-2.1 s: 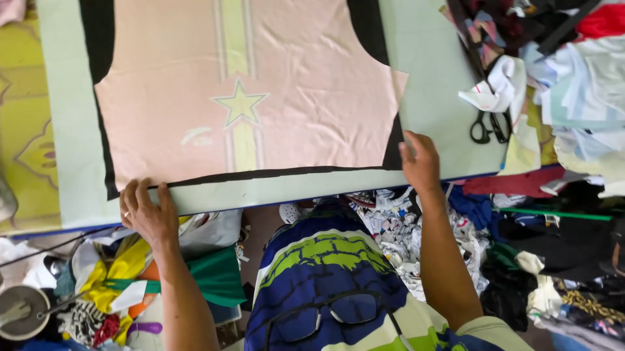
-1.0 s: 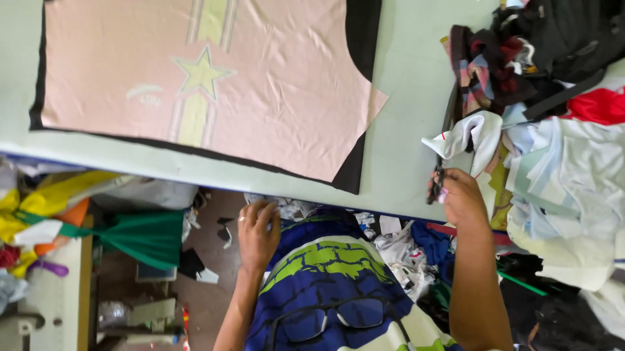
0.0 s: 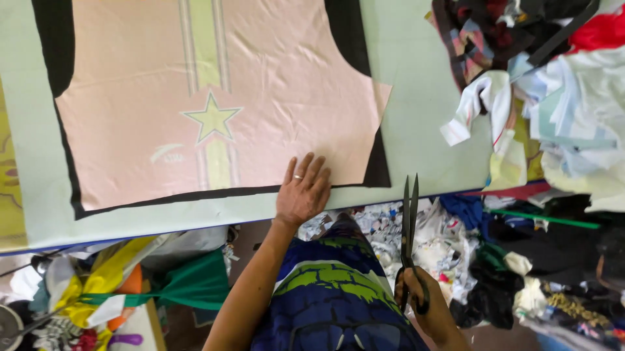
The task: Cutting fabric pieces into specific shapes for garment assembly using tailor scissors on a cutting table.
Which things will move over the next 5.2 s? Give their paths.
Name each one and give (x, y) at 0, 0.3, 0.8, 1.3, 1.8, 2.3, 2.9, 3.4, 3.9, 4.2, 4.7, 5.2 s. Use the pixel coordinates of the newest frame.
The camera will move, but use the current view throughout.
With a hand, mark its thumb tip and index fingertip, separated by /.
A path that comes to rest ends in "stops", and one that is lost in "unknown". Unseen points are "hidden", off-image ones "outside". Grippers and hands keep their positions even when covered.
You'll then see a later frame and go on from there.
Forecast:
black tailor scissors: (407, 249) (363, 256) (357, 219) (362, 202) (362, 188) (361, 181) (390, 199) (403, 191) (408, 185) (411, 183) (402, 187) (396, 190)
left hand: (330, 184)/(329, 169) (328, 191)/(332, 180) (326, 188)/(334, 183) (326, 188)/(333, 183) (325, 187)/(333, 182) (325, 186)/(332, 182) (331, 187)/(330, 175) (336, 191)/(343, 193) (353, 189)/(357, 189) (355, 184)/(361, 188) (357, 187)/(361, 190) (359, 191)/(361, 191)
right hand: (406, 267)/(399, 286) (356, 283)/(361, 297) (336, 244)/(341, 254) (338, 220)/(344, 235) (339, 199)/(351, 221) (340, 199)/(349, 219) (399, 234)/(409, 239) (439, 216)/(449, 206) (449, 195)/(452, 185) (447, 189)/(455, 179) (436, 198)/(446, 177) (425, 202)/(429, 183)

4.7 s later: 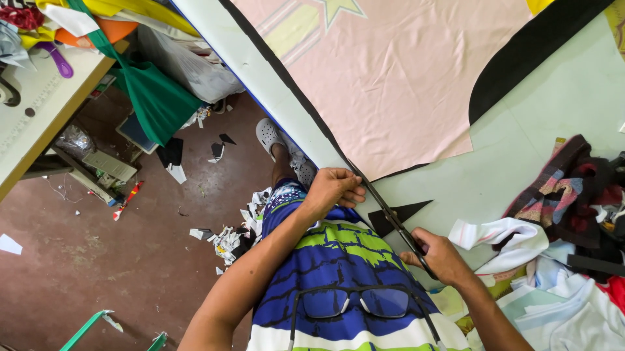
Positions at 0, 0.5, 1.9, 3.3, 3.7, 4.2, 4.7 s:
black tailor scissors: (393, 218) (388, 214) (365, 180) (325, 123) (322, 113) (314, 98) (299, 77)
long black fabric strip: (288, 80) (287, 81) (286, 76) (275, 64) (258, 47) (259, 43) (258, 39)
left hand: (361, 179)/(361, 184) (359, 183)/(360, 185) (358, 186)/(358, 188) (352, 191)/(353, 189) (293, 97)/(289, 84) (282, 115)/(293, 88) (275, 112)/(294, 88)
right hand: (397, 255)/(419, 252) (386, 249)/(404, 242) (368, 217)/(387, 220) (327, 141)/(345, 159) (326, 138)/(345, 152) (313, 126)/(335, 133) (295, 100)/(320, 110)

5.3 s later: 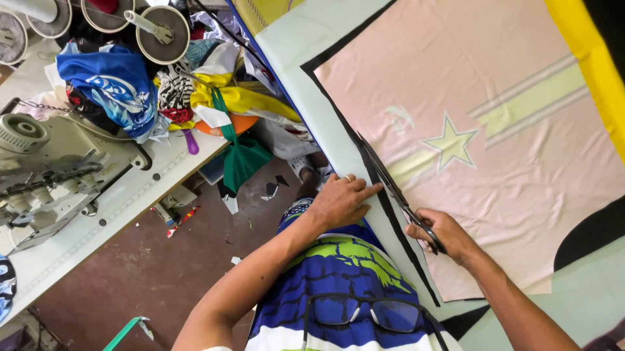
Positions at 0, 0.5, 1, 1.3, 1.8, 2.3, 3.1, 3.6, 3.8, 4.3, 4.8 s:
black tailor scissors: (400, 199) (390, 182) (383, 167) (373, 152) (372, 152) (373, 155) (364, 140) (366, 143) (363, 136) (353, 125) (344, 112)
long black fabric strip: (376, 183) (373, 178) (372, 174) (371, 172) (364, 171) (367, 176) (365, 170) (364, 168) (364, 169) (361, 168) (364, 174)
left hand: (367, 208)/(382, 185) (367, 207)/(380, 189) (368, 204)/(381, 188) (368, 202)/(380, 189) (318, 81)/(313, 73) (322, 65)/(318, 54) (326, 99)/(321, 89) (329, 106)/(326, 104) stops
right hand: (399, 226)/(414, 231) (391, 211)/(409, 217) (379, 191)/(398, 198) (372, 175)/(393, 183) (370, 180)/(389, 187) (368, 179)/(400, 181) (367, 168)/(382, 178) (362, 168)/(384, 176) (363, 166)/(382, 173) (356, 151)/(375, 161) (348, 137)/(370, 151)

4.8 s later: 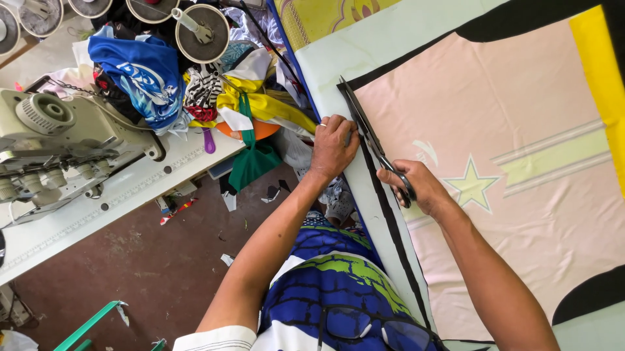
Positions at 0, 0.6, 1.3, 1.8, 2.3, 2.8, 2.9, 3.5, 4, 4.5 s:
black tailor scissors: (373, 142) (370, 197) (315, 125) (308, 101) (307, 101) (328, 89) (331, 87) (367, 63) (389, 56) (398, 55)
short tapered black fabric strip: hidden hidden (374, 65) (374, 60) (372, 60) (379, 58) (382, 56) stops
left hand: (356, 131)/(353, 130) (350, 176)/(346, 174) (334, 94)/(346, 74) (340, 82)/(348, 78) (339, 78)/(341, 80) stops
right hand: (374, 168)/(393, 184) (358, 228)/(372, 243) (286, 132)/(277, 155) (282, 101)/(264, 121) (281, 101)/(265, 120) (307, 88)/(291, 108) (307, 88)/(291, 109) (356, 69)/(331, 92) (385, 61)/(356, 84) (389, 56)/(368, 85)

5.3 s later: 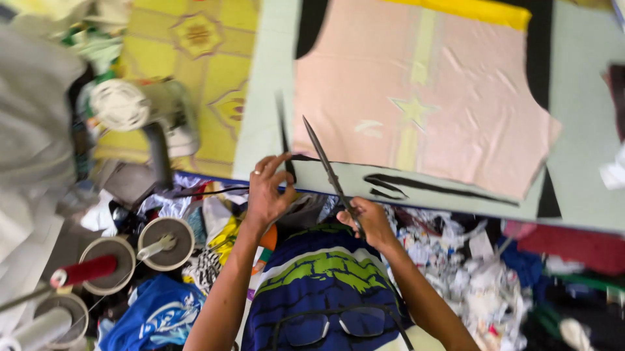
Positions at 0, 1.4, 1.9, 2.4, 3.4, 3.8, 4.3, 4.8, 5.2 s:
black tailor scissors: (332, 177) (609, 158) (611, 152) (574, 205) (530, 215) (523, 217) (534, 205) (544, 190) (539, 190)
left hand: (288, 186)/(290, 185) (520, 184)/(526, 182) (529, 172)/(535, 166) (549, 153)/(563, 145) (549, 152)/(558, 143) stops
right hand: (338, 215)/(349, 217) (580, 175)/(601, 192) (581, 171)/(605, 185) (549, 221)/(553, 235) (511, 227)/(522, 247) (505, 228)/(512, 248) (514, 213)/(524, 238) (523, 198)/(530, 223) (517, 200)/(524, 225)

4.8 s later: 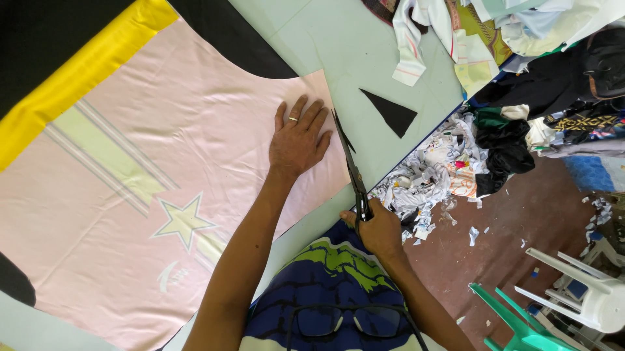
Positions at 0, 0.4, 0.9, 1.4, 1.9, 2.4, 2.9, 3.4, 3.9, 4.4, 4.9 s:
black tailor scissors: (354, 174) (354, 172) (392, 165) (381, 97) (361, 49) (347, 59) (343, 73) (323, 84) (302, 100) (278, 95) (242, 75)
left hand: (329, 132)/(326, 110) (329, 132)/(326, 110) (328, 132)/(324, 110) (274, 141)/(250, 122) (273, 143)/(243, 126) (272, 142)/(248, 125) (273, 143)/(248, 125) (272, 142)/(247, 125) (274, 142)/(248, 124) (251, 126)/(227, 111) (180, 41)/(155, 20)
right hand: (340, 211)/(366, 218) (339, 210)/(365, 219) (379, 196)/(396, 206) (394, 131)/(412, 121) (396, 54)/(412, 31) (382, 68)/(386, 57) (379, 86)/(389, 77) (354, 105)/(371, 95) (317, 124)/(341, 124) (290, 122)/(313, 126) (254, 110)/(284, 105)

